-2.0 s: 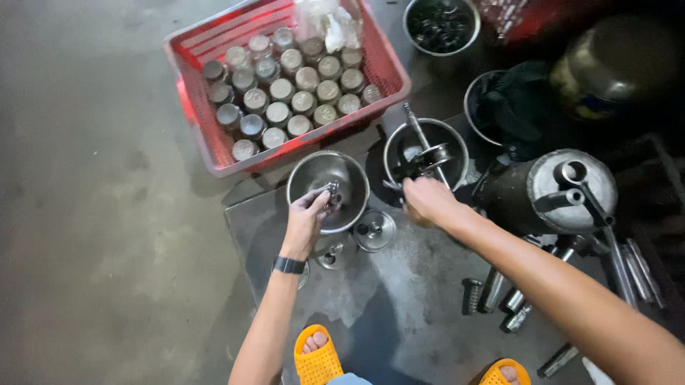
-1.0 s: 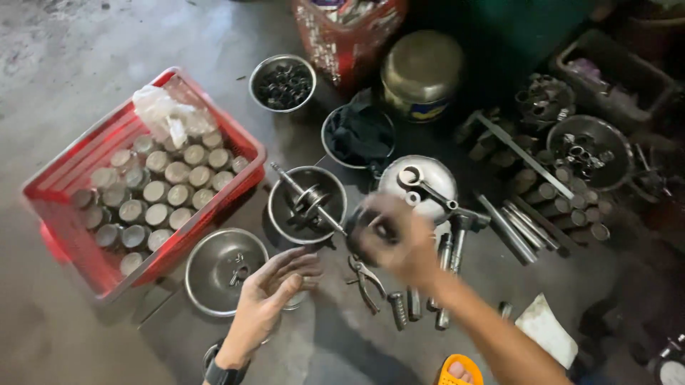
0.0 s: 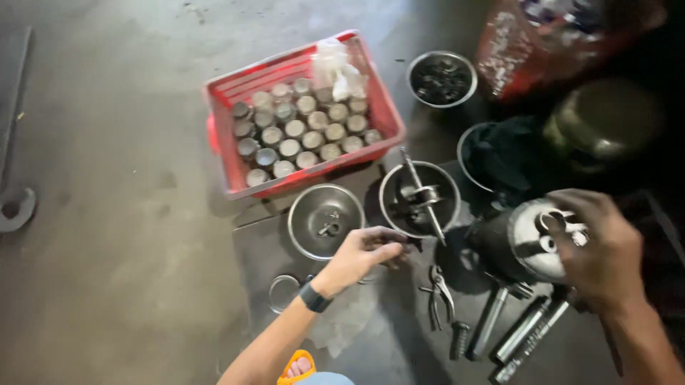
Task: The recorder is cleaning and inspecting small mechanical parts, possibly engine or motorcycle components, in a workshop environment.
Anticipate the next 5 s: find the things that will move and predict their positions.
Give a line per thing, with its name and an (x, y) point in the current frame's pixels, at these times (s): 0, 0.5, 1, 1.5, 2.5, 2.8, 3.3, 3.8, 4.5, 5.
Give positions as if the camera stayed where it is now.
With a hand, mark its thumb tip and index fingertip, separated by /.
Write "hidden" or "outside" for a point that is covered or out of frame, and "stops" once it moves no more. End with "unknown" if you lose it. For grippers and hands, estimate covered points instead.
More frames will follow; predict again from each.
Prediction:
red plastic basket of jars: (303, 115) (303, 115) (316, 93) (313, 86) (313, 96) (317, 98) (315, 93) (313, 94) (313, 102) (313, 102)
crumpled white plastic bag: (337, 67) (337, 67) (337, 67) (337, 67) (337, 67) (337, 67) (337, 67) (337, 67) (338, 52) (353, 52)
left hand: (396, 247)/(404, 241) (325, 231)/(334, 226) (274, 159)/(272, 150) (252, 120)/(242, 100) (262, 143)/(261, 121) (262, 142)/(262, 133) stops
right hand: (548, 219)/(556, 196) (361, 180)/(356, 164) (338, 159)/(343, 152) (339, 154)/(345, 147) (336, 148)/(338, 141) (301, 119)/(298, 103) (297, 137)/(291, 110) (301, 131)/(293, 113) (312, 93)/(319, 68) (348, 82)/(341, 77)

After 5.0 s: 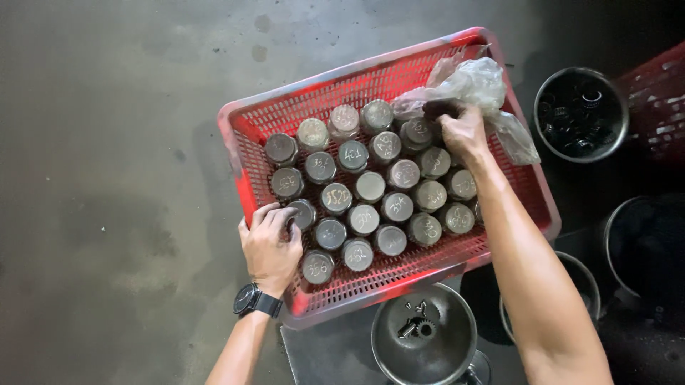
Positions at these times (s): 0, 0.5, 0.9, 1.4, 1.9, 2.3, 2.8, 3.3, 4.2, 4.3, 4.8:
crumpled white plastic bag: (473, 94) (471, 96) (468, 112) (468, 112) (468, 112) (468, 112) (468, 112) (468, 112) hidden hidden hidden
small clear glass jar: (353, 158) (353, 158) (353, 158) (365, 133) (638, 365) outside outside outside outside stops
dark green jar lid: (353, 154) (353, 154) (353, 154) (370, 131) outside outside outside outside outside outside outside
left hand: (296, 226)/(294, 212) (293, 228)/(292, 214) (294, 228)/(293, 214) (285, 235)/(282, 221) (316, 257)/(288, 235) outside outside outside outside/(396, 381) outside/(397, 380) outside/(400, 381)
right hand: (439, 118)/(428, 106) (440, 121)/(428, 108) (363, 161)/(370, 130) (350, 154)/(378, 103) outside/(655, 328) outside outside outside outside/(388, 355) stops

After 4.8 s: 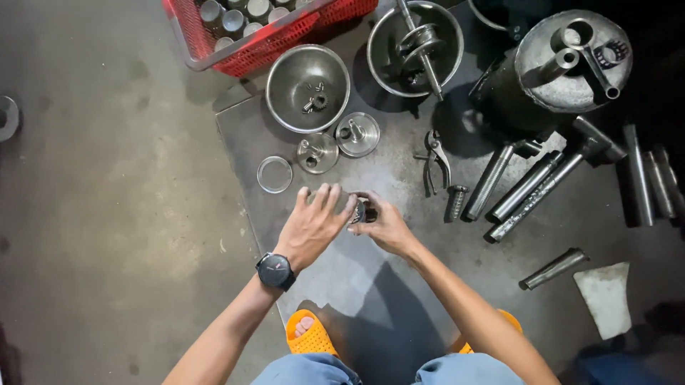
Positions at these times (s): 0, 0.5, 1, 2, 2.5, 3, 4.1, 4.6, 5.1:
small roller bearing cage: (611, 53) (611, 53) (611, 53) outside (360, 207) (358, 205) (358, 201) stops
small clear glass jar: (342, 209) (307, 202) (319, 204) (339, 171) stops
dark green jar lid: (364, 211) (363, 207) (381, 188) stops
left hand: (335, 220)/(351, 195) (324, 221)/(293, 182) (339, 218)/(310, 187) (373, 234)/(375, 232) (361, 215)/(368, 214) (365, 215)/(370, 209) (364, 211)/(370, 206) (365, 213)/(369, 205) (371, 215)/(375, 209)
right hand: (348, 230)/(351, 196) (356, 226)/(361, 193) (382, 230)/(384, 210) (606, 124)/(613, 124) (398, 207)/(400, 202) (394, 201)/(406, 191) (398, 195)/(400, 192) (396, 201)/(402, 193) (382, 212)/(381, 204)

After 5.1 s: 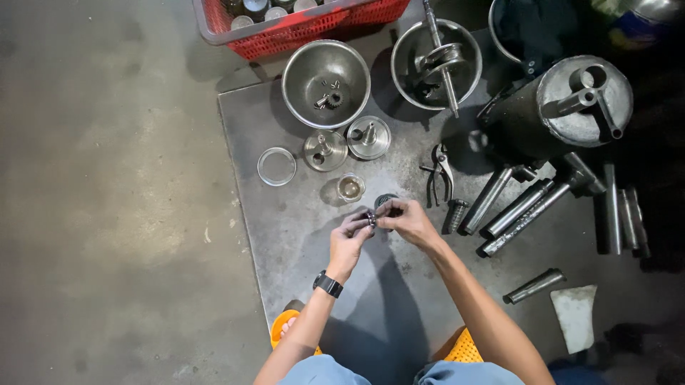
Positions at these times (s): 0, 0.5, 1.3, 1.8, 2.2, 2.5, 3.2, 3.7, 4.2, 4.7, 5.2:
small roller bearing cage: (370, 218) (366, 219) (371, 216) (369, 213) (367, 213) (365, 211) (356, 213) (368, 213) (369, 214) (371, 217) (376, 216)
metal pliers: (441, 172) (441, 172) (398, 225) (387, 222) (385, 223) (384, 221) (399, 250) (405, 258) stops
left hand: (369, 228)/(372, 221) (365, 227)/(369, 220) (367, 218)/(372, 217) (366, 218)/(369, 216) (366, 218)/(368, 217) (364, 216)/(366, 216) (360, 211)/(364, 210) (364, 219)/(369, 213) (366, 219)/(371, 213) (369, 224)/(372, 216) (374, 226)/(377, 218)
right hand: (380, 224)/(378, 216) (406, 183)/(427, 168) (406, 236)/(409, 219) (393, 233)/(404, 223) (391, 234)/(406, 229) (391, 232)/(403, 223) (413, 255)/(409, 240) (397, 205)/(401, 197) (400, 203)/(401, 198) (393, 212)/(392, 204) (383, 221)/(383, 214)

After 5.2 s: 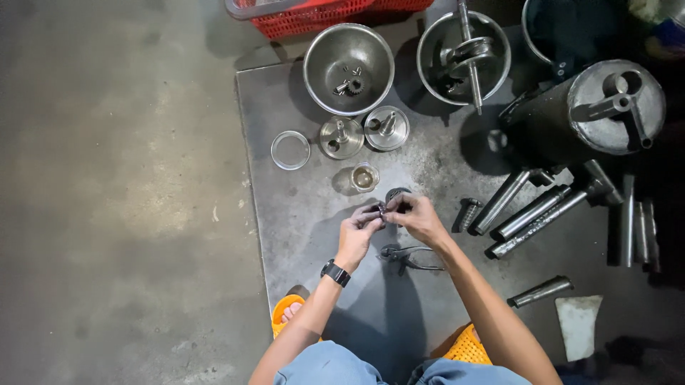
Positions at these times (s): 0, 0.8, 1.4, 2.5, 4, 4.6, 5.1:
small roller bearing cage: (381, 211) (378, 210) (381, 209) (378, 203) (367, 202) (359, 210) (371, 208)
metal pliers: (407, 256) (407, 256) (407, 256) (416, 215) (392, 211) (400, 254) (405, 253)
left hand: (378, 220)/(381, 213) (375, 217)/(379, 211) (379, 222)/(383, 213) (372, 205)/(378, 201) (367, 206)/(367, 203) (366, 211)/(366, 217) (367, 216)/(371, 210)
right hand: (388, 216)/(388, 209) (406, 203)/(408, 196) (388, 214)/(388, 208) (418, 227)/(426, 216) (394, 222)/(407, 215) (409, 265)/(402, 237) (401, 205)/(403, 201)

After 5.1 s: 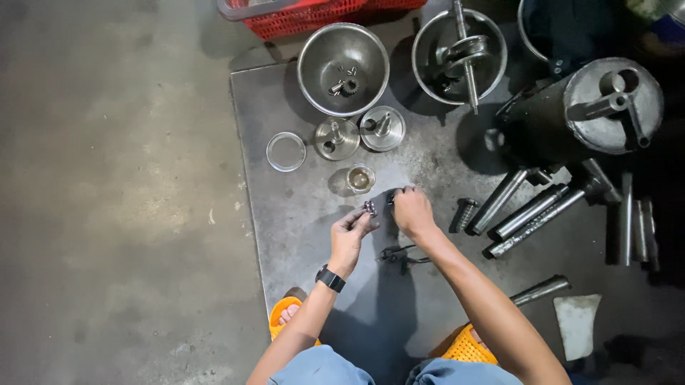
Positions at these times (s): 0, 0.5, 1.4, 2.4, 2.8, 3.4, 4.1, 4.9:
metal pliers: (400, 255) (400, 255) (400, 255) (400, 255) (400, 255) (402, 219) (394, 216) (405, 244)
right hand: (400, 203)/(402, 199) (394, 209)/(391, 204) (405, 198)/(404, 193) (386, 212)/(385, 207) (409, 255)/(403, 221) (409, 231)/(415, 220) (397, 224)/(411, 220) (416, 253)/(411, 235)

